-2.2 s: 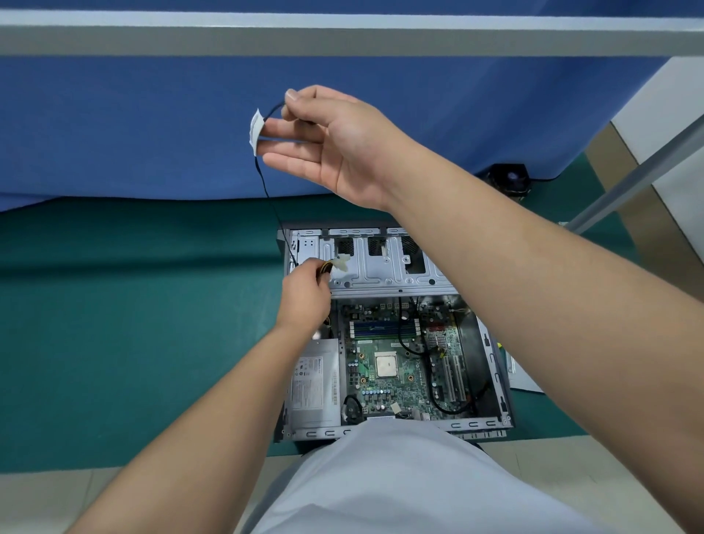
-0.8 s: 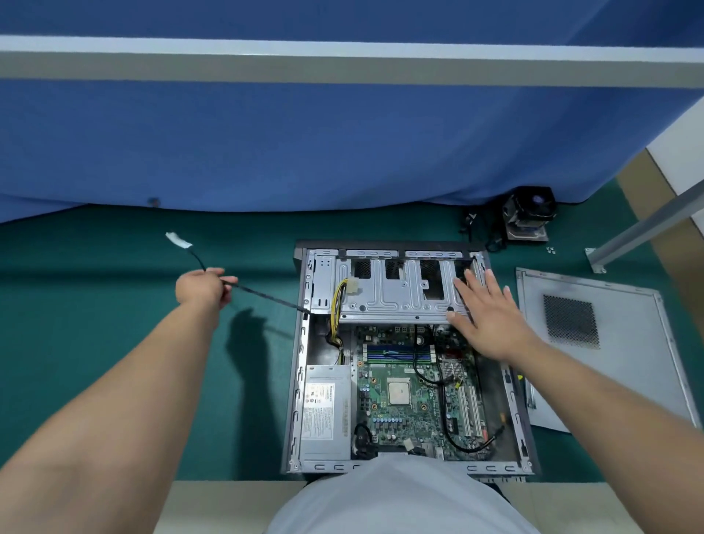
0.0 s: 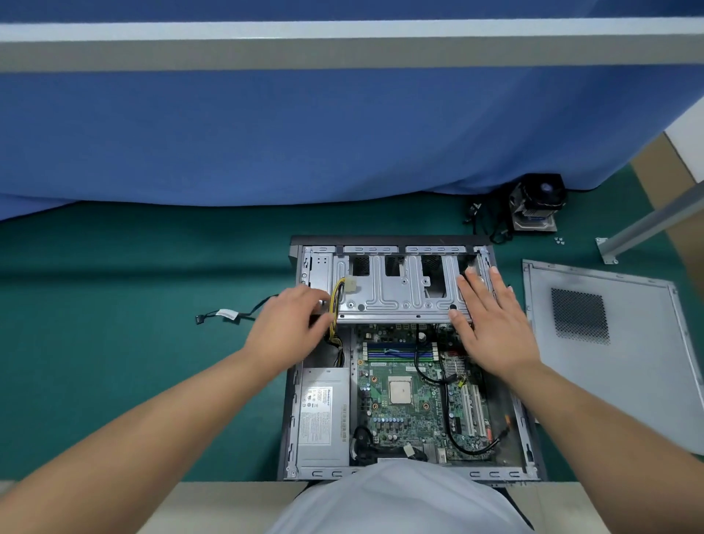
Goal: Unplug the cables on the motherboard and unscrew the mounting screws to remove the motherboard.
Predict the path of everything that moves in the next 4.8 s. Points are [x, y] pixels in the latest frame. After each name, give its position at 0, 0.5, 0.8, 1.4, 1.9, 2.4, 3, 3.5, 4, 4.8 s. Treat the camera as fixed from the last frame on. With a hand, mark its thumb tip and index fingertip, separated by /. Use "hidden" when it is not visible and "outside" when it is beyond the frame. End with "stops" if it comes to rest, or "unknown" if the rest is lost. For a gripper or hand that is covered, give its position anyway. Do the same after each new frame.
black cable with white label: [259, 306] [259, 306] [259, 306] [275, 293] [261, 298] stops
thin black cable: [419, 371] [419, 371] [419, 371] [419, 371] [419, 371] [419, 371] [435, 353] [448, 337] [464, 311] [455, 297]
left hand: [331, 312]/[326, 301] [345, 298]/[340, 294] [343, 305]/[342, 292] [300, 306]/[301, 299] [273, 309]/[283, 293] [350, 332]/[351, 301] [346, 333]/[342, 300] stops
right hand: [456, 307]/[464, 276] [455, 306]/[464, 276] [456, 306]/[465, 276] [455, 306]/[465, 276] [456, 305]/[465, 276] [459, 321]/[466, 300] [402, 372]/[394, 353] [467, 347]/[456, 337] [478, 317]/[465, 307] [466, 303]/[453, 290]

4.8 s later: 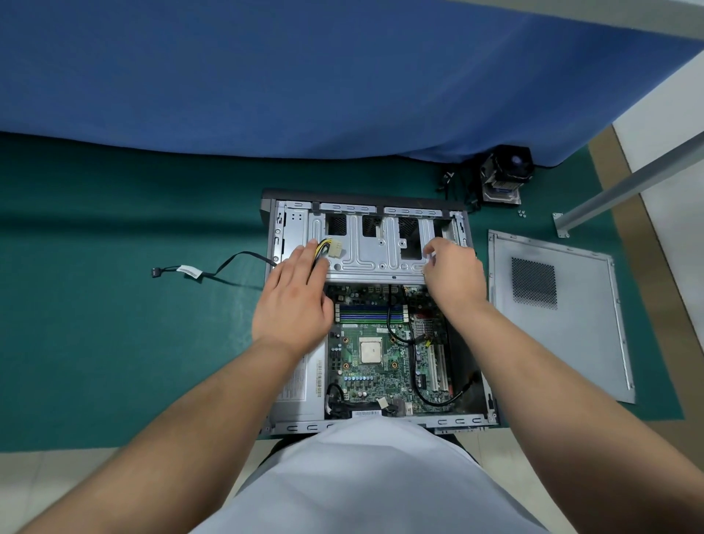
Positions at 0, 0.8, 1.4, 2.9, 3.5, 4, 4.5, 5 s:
thin black cable: [431, 260] [439, 275] [431, 273] [440, 281] hidden hidden hidden hidden
black cable with yellow connector: [410, 325] [410, 325] [410, 325] [410, 325] [421, 261] [414, 264] [414, 255] [407, 251]
left hand: [322, 295]/[319, 260] [322, 295]/[319, 260] [322, 295]/[319, 260] [325, 295]/[327, 251] [427, 242]/[426, 228] [417, 216]/[418, 225] [396, 223]/[402, 226] [409, 228]/[407, 229]
right hand: [441, 266]/[430, 254] [448, 276]/[445, 278] [432, 265]/[428, 268] [445, 299]/[438, 303] [423, 249]/[442, 219] [424, 249]/[430, 235] [424, 251]/[420, 255] [421, 255]/[412, 259]

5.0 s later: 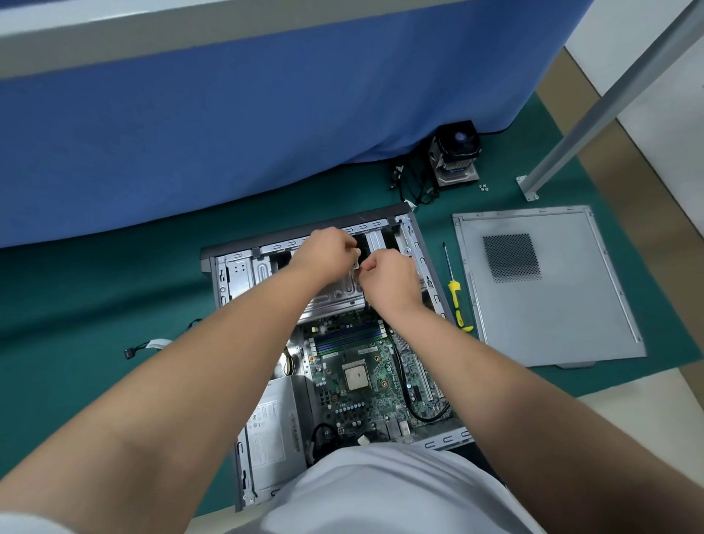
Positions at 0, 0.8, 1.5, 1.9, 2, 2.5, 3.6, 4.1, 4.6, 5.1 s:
black cable with yellow connector: [361, 270] [357, 269] [360, 285] [360, 290] [359, 292] [357, 285] stops
black cable with orange connector: [416, 415] [416, 415] [416, 415] [416, 415] [416, 415] [416, 417] [392, 357] [380, 373] [383, 376] [370, 364]
left hand: [354, 247]/[355, 247] [348, 245]/[351, 253] [338, 277]/[349, 263] [334, 288]/[353, 250] [337, 288]/[353, 250] [333, 318]/[341, 295] [395, 354]/[384, 371] [373, 368]/[370, 372] [372, 369]/[372, 373] [360, 344]/[369, 353]
right hand: [372, 273]/[364, 280] [367, 283]/[365, 293] [373, 281]/[367, 277] [420, 291]/[411, 288] [420, 317]/[410, 314] [438, 402]/[443, 402] [409, 338]/[400, 325] [394, 361]/[397, 365] [407, 360]/[401, 360] [393, 353]/[384, 336]

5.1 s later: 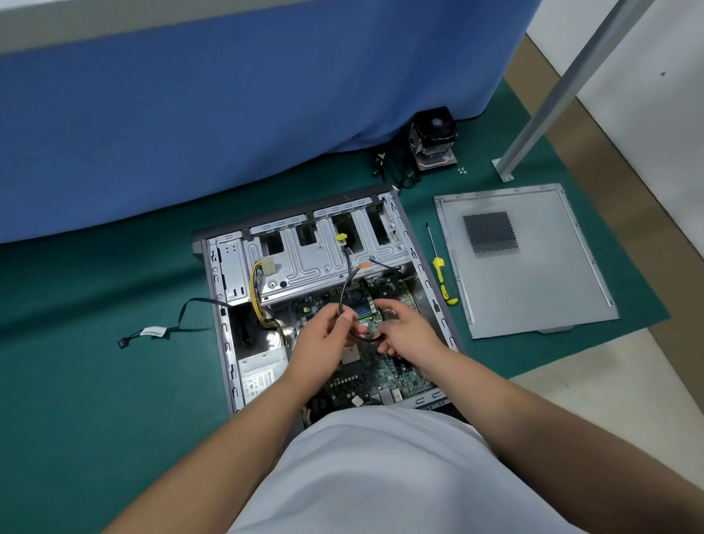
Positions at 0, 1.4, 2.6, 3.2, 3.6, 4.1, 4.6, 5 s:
black cable with orange connector: [361, 336] [403, 254] [398, 246] [398, 240] [398, 235] [395, 227] [389, 219] [389, 219]
left hand: [350, 312]/[359, 320] [396, 226]/[396, 246] [386, 271]/[391, 257] [395, 259]/[394, 258] [393, 258]/[393, 260] [396, 263]/[389, 264] [341, 273]/[347, 263] [289, 313]/[298, 282]
right hand: [383, 323]/[373, 309] [414, 245]/[407, 256] [401, 227]/[402, 236] [395, 233]/[408, 235] [402, 236]/[412, 230] [407, 244]/[413, 233] [404, 249]/[413, 244] [406, 305]/[417, 261]

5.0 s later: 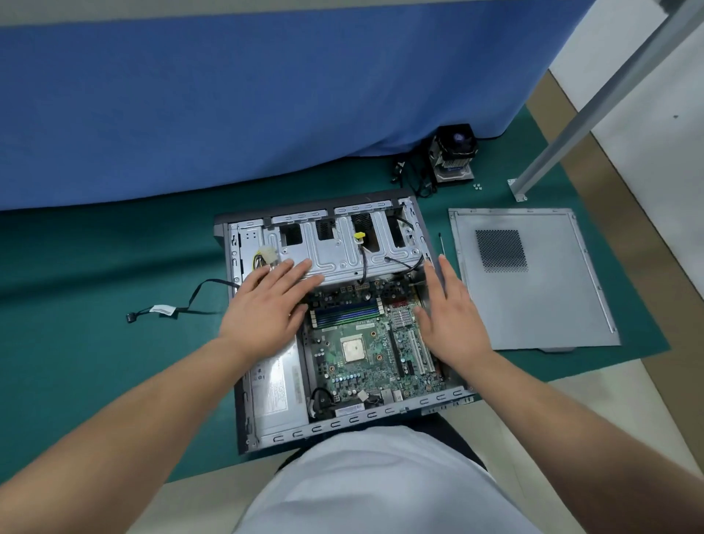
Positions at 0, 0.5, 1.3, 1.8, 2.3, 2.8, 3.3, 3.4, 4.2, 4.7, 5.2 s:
yellow and green screwdriver: [442, 247] [442, 247] [442, 247] [447, 272] [444, 237] [389, 299] [374, 296] [373, 298] [318, 317] [316, 319] [304, 316]
left hand: [302, 302]/[315, 273] [298, 301]/[314, 273] [336, 252]/[331, 232] [329, 256]/[329, 231] [347, 253]/[338, 221] [329, 305]/[334, 300] [321, 321]/[327, 304] [299, 311]/[304, 289] [272, 310]/[274, 274] stops
right hand: [417, 307]/[432, 265] [411, 309]/[416, 280] [432, 277]/[426, 271] [446, 283]/[454, 275] [444, 246]/[437, 239] [393, 288]/[398, 281] [382, 281]/[399, 268] [377, 288]/[389, 275] [330, 316]/[323, 306] [325, 318]/[321, 307] [294, 298]/[315, 283]

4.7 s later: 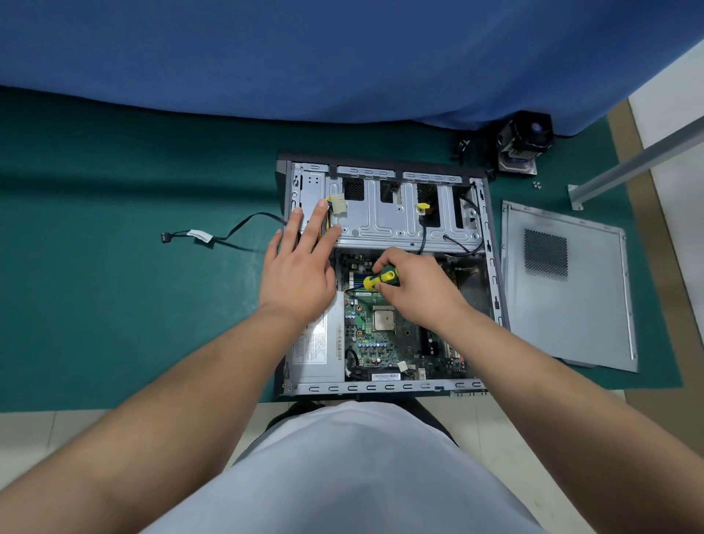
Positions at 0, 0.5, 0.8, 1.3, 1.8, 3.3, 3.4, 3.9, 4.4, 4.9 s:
yellow and green screwdriver: [372, 283] [361, 277] [363, 270] [360, 272] [363, 268] [363, 272] [363, 274] stops
right hand: [378, 284]/[378, 272] [355, 257]/[376, 247] [357, 255]/[379, 247] [359, 259]/[370, 246] [357, 271]/[367, 251] [367, 273]/[367, 260] [366, 270]/[368, 253] [369, 276]/[369, 254] [364, 269]/[365, 247] [363, 270]/[366, 254]

